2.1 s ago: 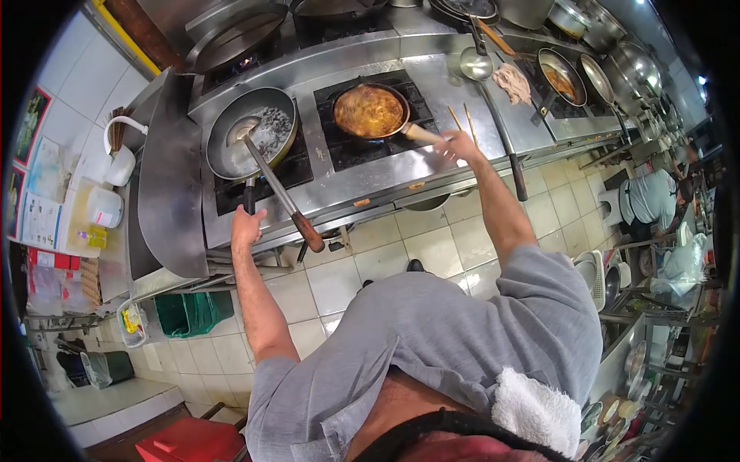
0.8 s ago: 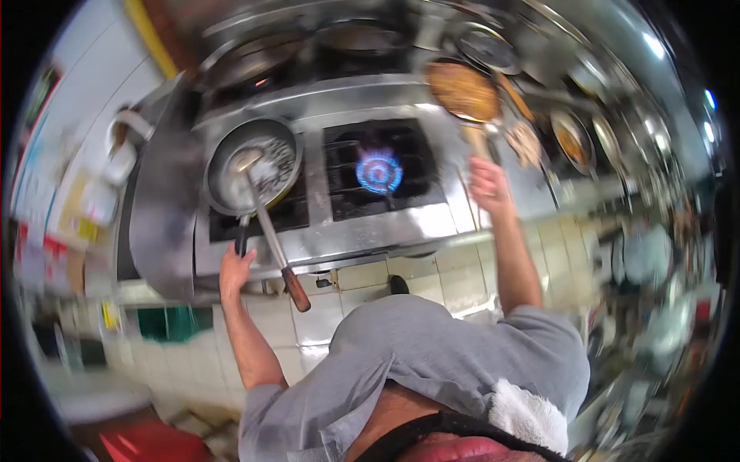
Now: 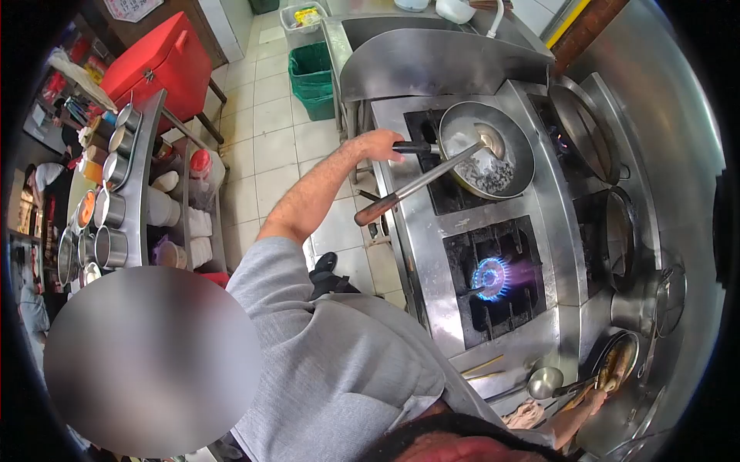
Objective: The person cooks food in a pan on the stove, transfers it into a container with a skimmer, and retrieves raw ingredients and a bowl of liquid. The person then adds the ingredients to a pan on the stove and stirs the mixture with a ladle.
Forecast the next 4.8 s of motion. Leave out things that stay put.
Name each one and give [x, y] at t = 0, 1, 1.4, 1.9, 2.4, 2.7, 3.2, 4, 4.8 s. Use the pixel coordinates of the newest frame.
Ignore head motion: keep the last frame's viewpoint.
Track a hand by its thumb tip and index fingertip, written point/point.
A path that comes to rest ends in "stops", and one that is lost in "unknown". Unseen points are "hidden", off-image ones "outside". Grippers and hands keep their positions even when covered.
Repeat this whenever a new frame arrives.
small frying pan with wooden handle: [616, 363] [612, 376] [536, 282] [508, 281] stops
round fried omelette: [616, 365] [614, 366] [613, 367] [613, 367] [613, 367] [613, 367] [612, 376] [616, 389] outside
wire mesh skimmer: [667, 300] [667, 300] [667, 300] [667, 300] [667, 300] [667, 300] [610, 373] [613, 383] outside
left hand: [401, 159]/[400, 147] [405, 162]/[405, 150] [405, 162]/[407, 153] [405, 162]/[401, 156] [390, 133]/[392, 139] [387, 228]/[388, 238] [410, 252]/[414, 258] [410, 256]/[414, 262] [359, 273]/[356, 267]
right hand: [591, 383]/[593, 397] [567, 390]/[561, 398] [460, 306]/[459, 317] [439, 280]/[437, 288] [560, 414]/[550, 402] [585, 396]/[581, 388] [598, 398]/[596, 408] [584, 422]/[579, 434] outside

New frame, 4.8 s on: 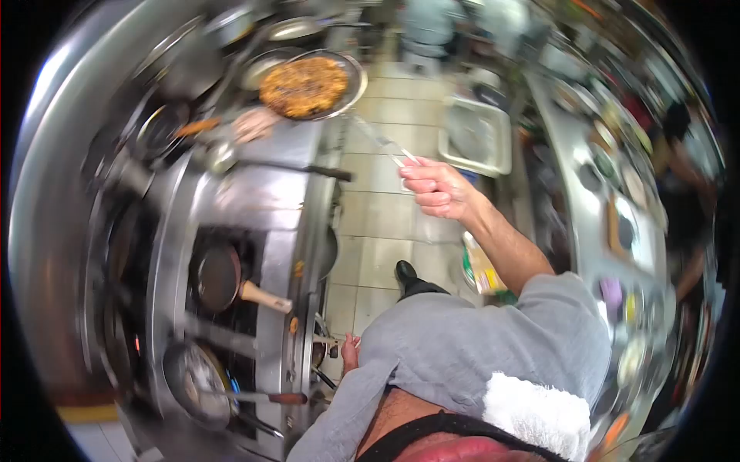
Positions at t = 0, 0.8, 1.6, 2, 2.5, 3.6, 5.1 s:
round fried omelette: [304, 87] [670, 202] [625, 226] stops
wire mesh skimmer: [319, 87] [688, 228] [665, 245] [666, 195] [266, 119] [144, 158] hidden
left hand: [349, 331]/[352, 334] [424, 294]/[414, 295] [435, 293]/[425, 293] [393, 308]/[389, 309] [347, 357]/[350, 358] [374, 385]/[377, 386] [469, 285]/[464, 283]
right hand: [408, 169]/[414, 171] [659, 286]/[658, 289] [638, 308]/[637, 309] [633, 278]/[630, 281] [415, 167]/[410, 164] [186, 163]/[178, 151] [638, 283]/[636, 281]

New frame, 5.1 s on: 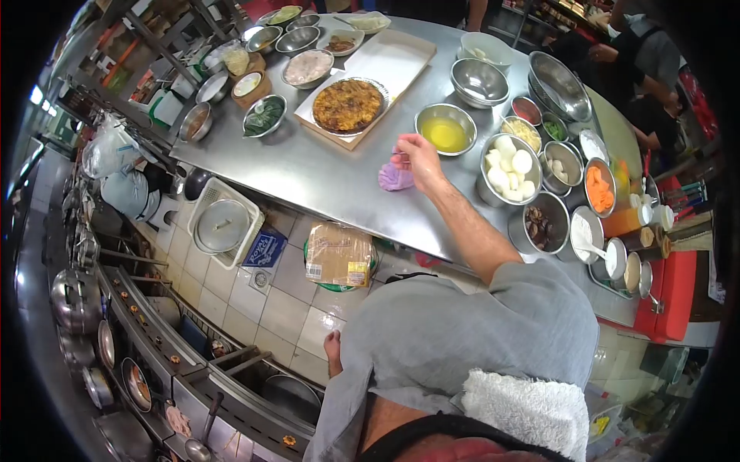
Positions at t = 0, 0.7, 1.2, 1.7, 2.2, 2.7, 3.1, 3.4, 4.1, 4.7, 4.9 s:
steel bowl of white mixture: [213, 88] [213, 88] [213, 88] [213, 88] [213, 88] [213, 87] [207, 86] [201, 82] [173, 175] outside outside
left hand: [335, 329]/[335, 328] [321, 329]/[323, 332] [234, 217]/[238, 218] [211, 120]/[211, 124] [218, 101]/[217, 104] [212, 93]/[217, 99] [207, 91]/[211, 96] [199, 88]/[203, 92] [170, 201]/[179, 197] outside outside
right hand: [400, 143]/[399, 139] [383, 183]/[385, 181] [285, 221]/[274, 197] [286, 201]/[269, 182] [283, 197]/[271, 183] unknown

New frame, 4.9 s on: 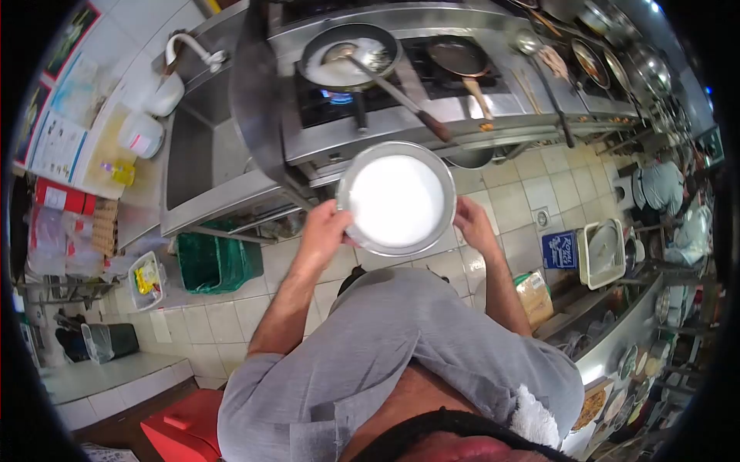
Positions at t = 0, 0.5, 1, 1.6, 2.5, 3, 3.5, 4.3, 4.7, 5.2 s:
steel bowl of white mixture: [397, 199] [181, 187] [170, 187] [169, 182] [192, 99] [191, 91] [190, 101] [145, 200] stops
white faucet handle: hidden [177, 70] [214, 56] stops
left hand: [351, 214]/[359, 208] [164, 223]/[170, 217] [159, 214]/[161, 211] [157, 203]/[159, 200] [183, 114]/[187, 113] [183, 105]/[187, 105] [179, 118]/[183, 117] [137, 215]/[138, 212] [135, 214]/[138, 212] [137, 217]/[140, 220]
right hand: [449, 214]/[448, 201] [180, 57]/[184, 63] [210, 55]/[219, 60] [211, 61]/[220, 53] [194, 77]/[193, 77] [198, 85]/[198, 84] [191, 82]/[193, 83] [247, 143]/[255, 137] [247, 143]/[253, 136] [256, 154]/[263, 142]

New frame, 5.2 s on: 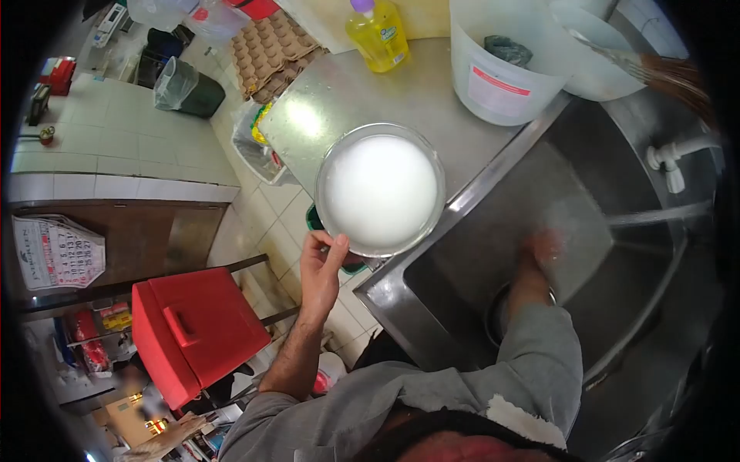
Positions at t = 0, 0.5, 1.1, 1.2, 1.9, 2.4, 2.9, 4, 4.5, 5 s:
metal ladle with brown wooden handle: [601, 458] [601, 458] [601, 458] [601, 458] [592, 457] outside outside outside [578, 461] [580, 458]
left hand: [340, 240]/[339, 241] [404, 231]/[381, 169] [400, 223]/[384, 161] [401, 225]/[386, 163] [397, 240]/[392, 178] [409, 232]/[392, 185] [410, 232]/[396, 197] [403, 237]/[397, 189] [399, 198]/[403, 170] [389, 223]/[389, 179]
right hand: [531, 233]/[549, 234] [661, 208]/[670, 210] [676, 178]/[666, 176] [656, 210]/[650, 207] outside outside outside outside outside outside

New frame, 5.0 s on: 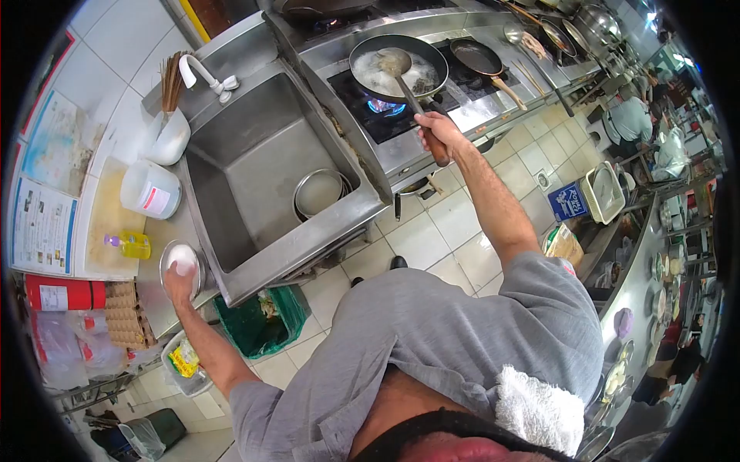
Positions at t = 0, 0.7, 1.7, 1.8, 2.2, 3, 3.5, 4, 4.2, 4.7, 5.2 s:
metal ladle with brown wooden handle: [415, 106] [409, 102] [425, 97] [432, 98] [417, 103] [422, 113] [405, 111] [402, 109] [404, 109] [401, 108] [416, 104]
left hand: [190, 269]/[174, 262] [194, 279]/[173, 273] [194, 272]/[188, 266] [191, 273]/[184, 268] [196, 269]/[171, 265] [193, 276]/[176, 267] [199, 274]/[179, 270] [189, 261]/[181, 257] [186, 255]/[178, 249] stops
right hand: [418, 116]/[418, 121] [450, 129]/[447, 109] [430, 130]/[433, 126] [438, 134]/[441, 129] [420, 115]/[428, 121] [419, 139]/[425, 133] [413, 127]/[418, 130] [407, 130]/[413, 131] [411, 135]/[415, 132] [404, 116]/[409, 121] [412, 129]/[418, 125]

